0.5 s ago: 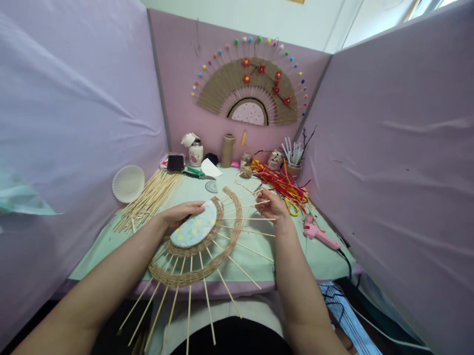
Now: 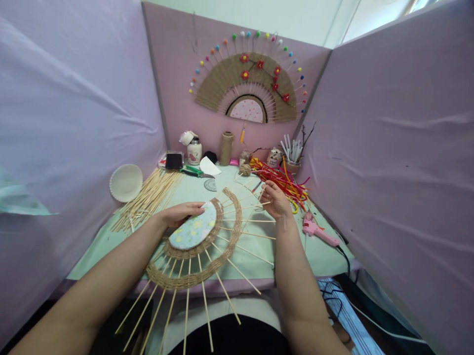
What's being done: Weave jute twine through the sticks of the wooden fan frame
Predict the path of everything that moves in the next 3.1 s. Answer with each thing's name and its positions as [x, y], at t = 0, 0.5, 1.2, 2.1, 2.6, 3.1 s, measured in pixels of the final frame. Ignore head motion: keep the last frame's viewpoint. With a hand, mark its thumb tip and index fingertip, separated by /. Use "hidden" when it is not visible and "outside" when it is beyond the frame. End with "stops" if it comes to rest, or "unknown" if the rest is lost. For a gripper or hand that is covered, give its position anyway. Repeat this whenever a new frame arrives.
wooden stick fan frame: [201, 248] [204, 251] [208, 258] [206, 259] stops
jute twine strand: [256, 192] [243, 191] [242, 191] [249, 180] [233, 179] [220, 180]
left hand: [205, 213]/[214, 206] [210, 218]/[217, 213] [235, 198]/[238, 196] [232, 199]/[236, 196] [232, 198]/[236, 197] [232, 198]/[235, 192]
right hand: [264, 187]/[267, 183] [237, 193]/[241, 191] [239, 190]/[243, 189] [254, 175]/[257, 173] [227, 174]/[230, 171] [216, 172]/[210, 168]

